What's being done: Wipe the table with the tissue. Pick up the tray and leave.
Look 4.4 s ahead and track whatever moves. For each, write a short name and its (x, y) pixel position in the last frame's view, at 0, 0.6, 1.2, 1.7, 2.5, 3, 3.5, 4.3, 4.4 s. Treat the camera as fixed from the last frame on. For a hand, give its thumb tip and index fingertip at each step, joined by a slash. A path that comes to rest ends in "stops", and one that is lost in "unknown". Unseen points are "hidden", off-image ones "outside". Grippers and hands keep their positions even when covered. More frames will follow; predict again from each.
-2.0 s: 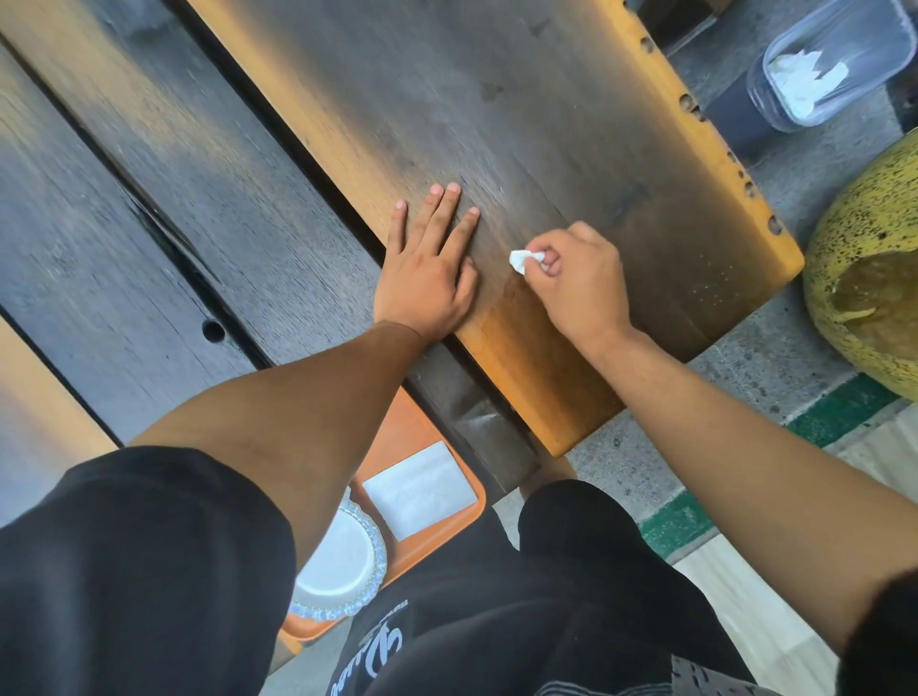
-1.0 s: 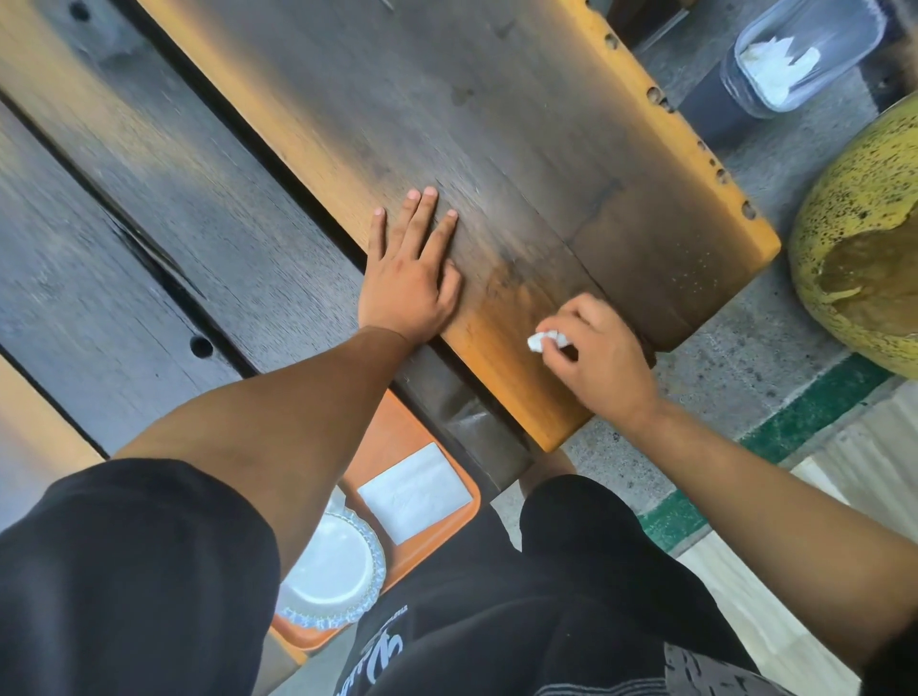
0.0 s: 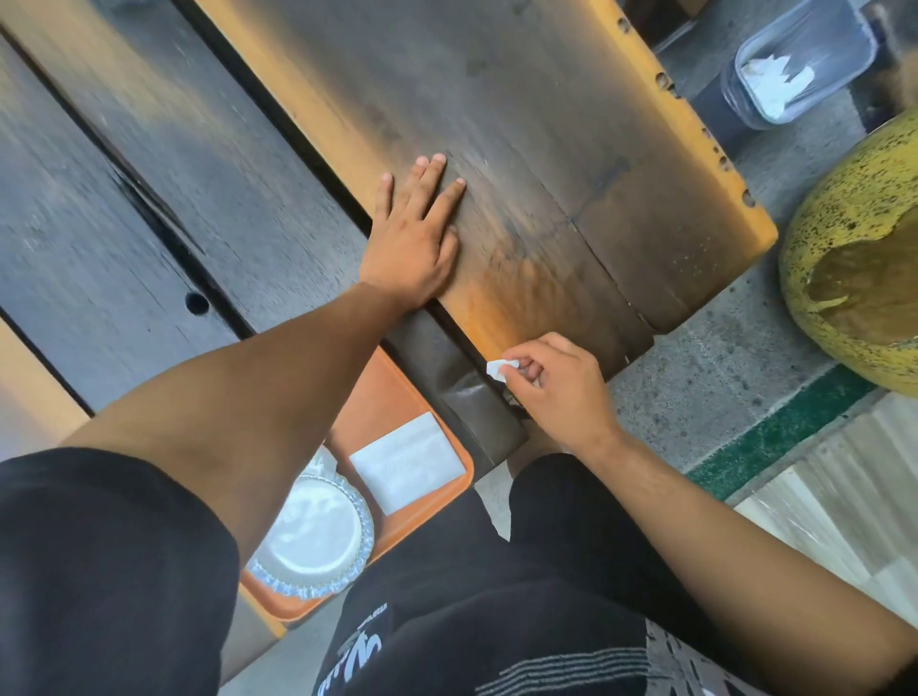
small crumpled white tissue: (502, 369) (342, 405) (360, 405) stops
orange tray with dishes and napkins: (354, 481) (354, 481) (354, 481) (354, 481) (354, 481) (354, 481) (354, 481) (333, 474) (332, 475)
left hand: (449, 228)/(453, 182) (340, 267)/(343, 217) (118, 291)/(119, 266) (107, 511)/(109, 493) (322, 664)/(319, 642) (361, 679)/(373, 679) (257, 636)/(278, 633) (218, 559)/(224, 561) (217, 561)/(226, 567)
right hand: (508, 371)/(506, 361) (343, 406)/(348, 389) (354, 356)/(357, 317) (407, 394)/(424, 350) (498, 485)/(491, 462) (543, 519)/(557, 531) (495, 456)/(498, 481) (411, 386)/(416, 410) (409, 387)/(413, 411)

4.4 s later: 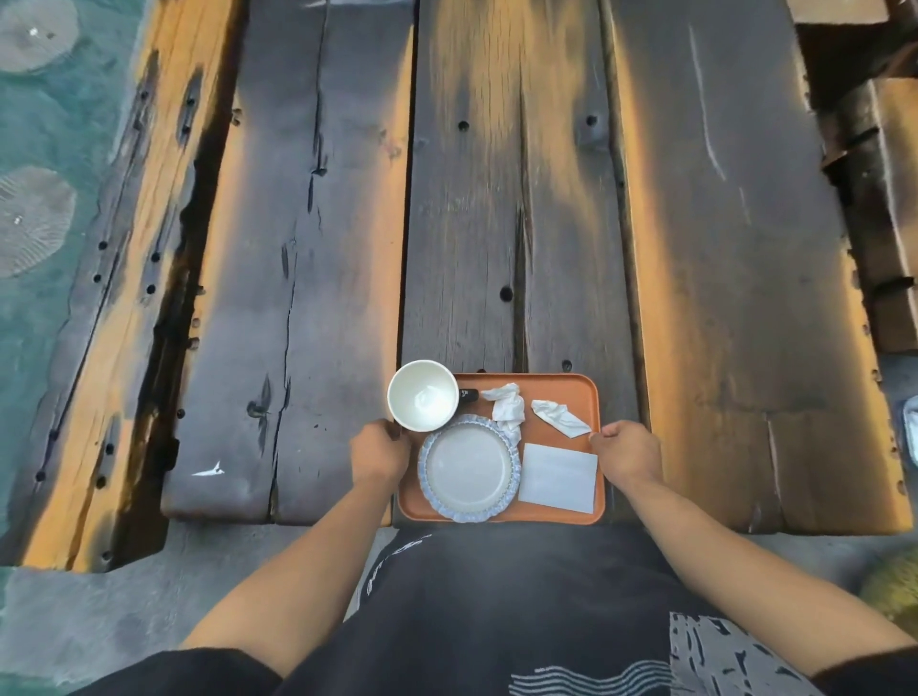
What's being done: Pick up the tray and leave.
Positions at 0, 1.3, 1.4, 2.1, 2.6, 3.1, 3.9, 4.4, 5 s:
small crumpled white tissue: (559, 418) (553, 414) (550, 411) (518, 409) (469, 432) (389, 493) (187, 660) outside outside
orange tray with dishes and napkins: (499, 446) (494, 446) (491, 445) (468, 457) (442, 499) (383, 564) outside outside outside
left hand: (400, 440)/(401, 448) (387, 448)/(392, 441) (383, 447)/(387, 441) (354, 494)/(359, 493) (340, 582)/(343, 577) (291, 695)/(296, 681) outside outside outside
right hand: (594, 431)/(593, 446) (582, 429)/(594, 432) (579, 427)/(590, 430) (556, 411)/(564, 422) (521, 419)/(526, 425) (436, 463)/(445, 472) (249, 591)/(253, 599) (123, 660)/(128, 671) outside

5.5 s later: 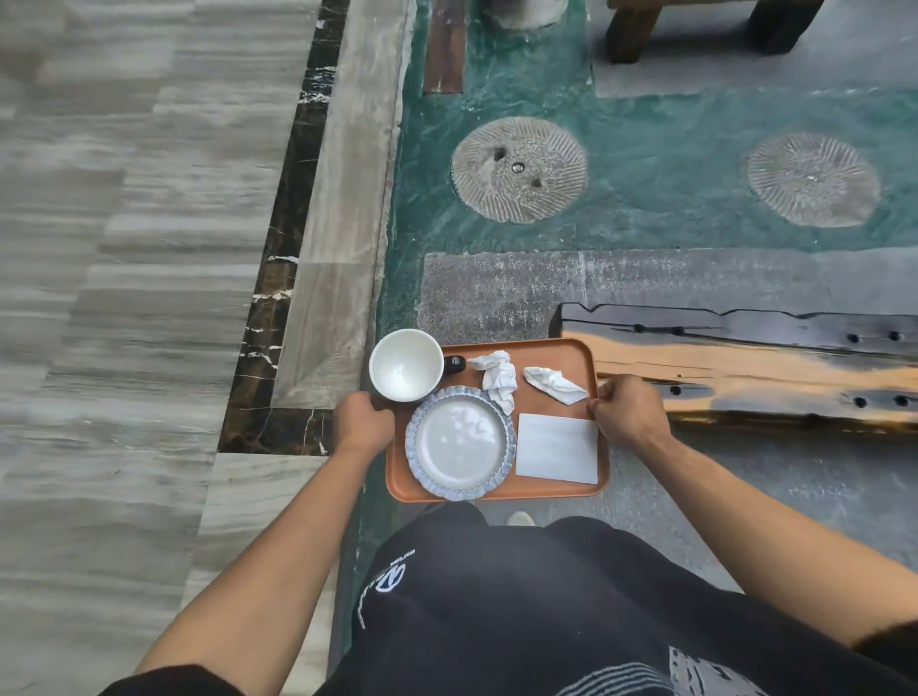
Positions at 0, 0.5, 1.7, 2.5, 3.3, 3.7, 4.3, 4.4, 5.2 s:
small crumpled white tissue: (554, 385) (497, 297) (532, 120) (536, 29) outside outside outside outside outside
orange tray with dishes and napkins: (495, 420) (440, 327) (485, 147) (492, 52) outside outside outside outside outside
left hand: (378, 418)/(384, 416) (333, 320)/(342, 321) (395, 145)/(401, 148) (415, 44)/(419, 49) outside outside outside outside outside
right hand: (597, 405)/(599, 414) (538, 325)/(536, 331) (566, 139)/(568, 145) (566, 51)/(566, 55) outside outside outside outside outside

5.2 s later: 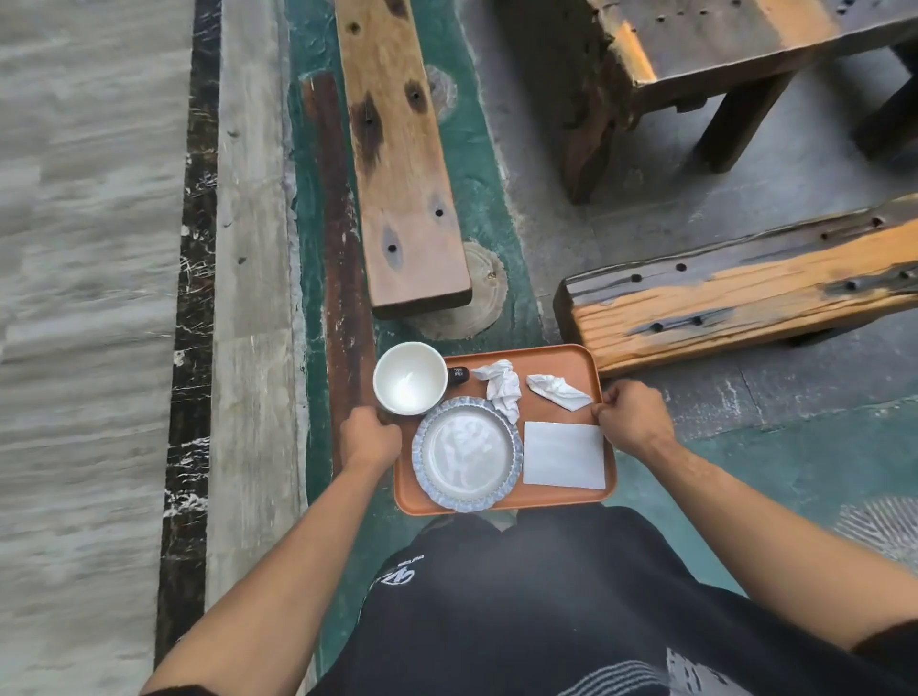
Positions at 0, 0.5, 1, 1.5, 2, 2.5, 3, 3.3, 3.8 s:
small crumpled white tissue: (558, 390) (568, 251) (555, 167) (530, 90) (536, 52) outside outside outside outside
orange tray with dishes and napkins: (502, 431) (517, 291) (507, 201) (487, 122) (493, 82) (533, 26) outside outside outside
left hand: (386, 432)/(392, 431) (408, 302)/(411, 304) (411, 202)/(418, 203) (401, 124)/(408, 125) (411, 80)/(417, 82) (453, 28)/(457, 31) outside outside outside
right hand: (602, 404)/(604, 413) (607, 270)/(613, 275) (590, 184)/(592, 187) (562, 110)/(565, 108) (565, 72)/(569, 68) (601, 14)/(604, 11) outside (676, 1)/outside (693, 3)/outside

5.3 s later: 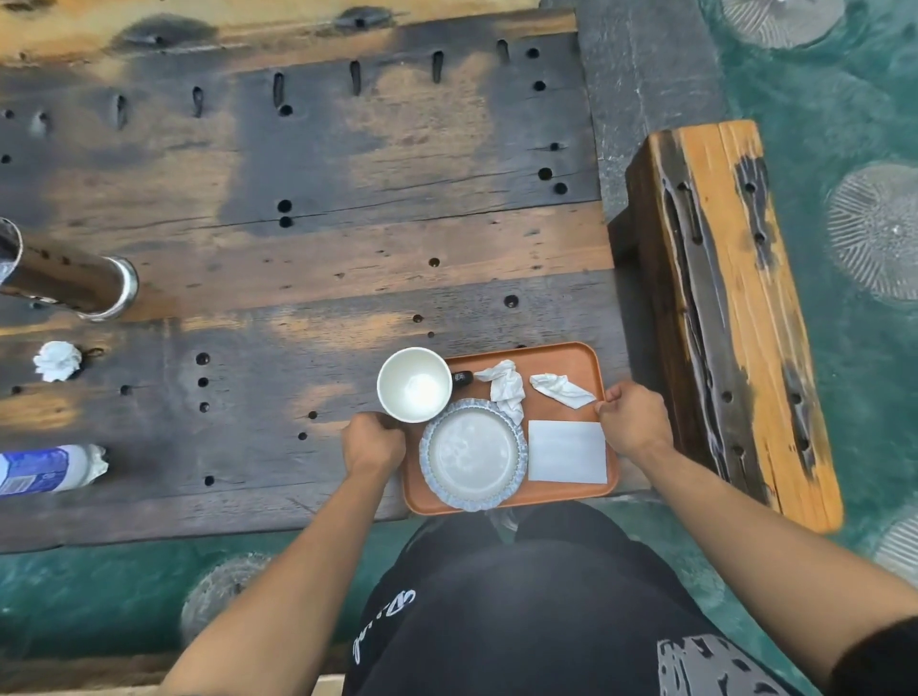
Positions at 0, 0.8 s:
small crumpled white tissue: (562, 389) (581, 390)
orange tray with dishes and napkins: (506, 429) (526, 426)
left hand: (391, 442)/(400, 445) (416, 436)/(426, 435)

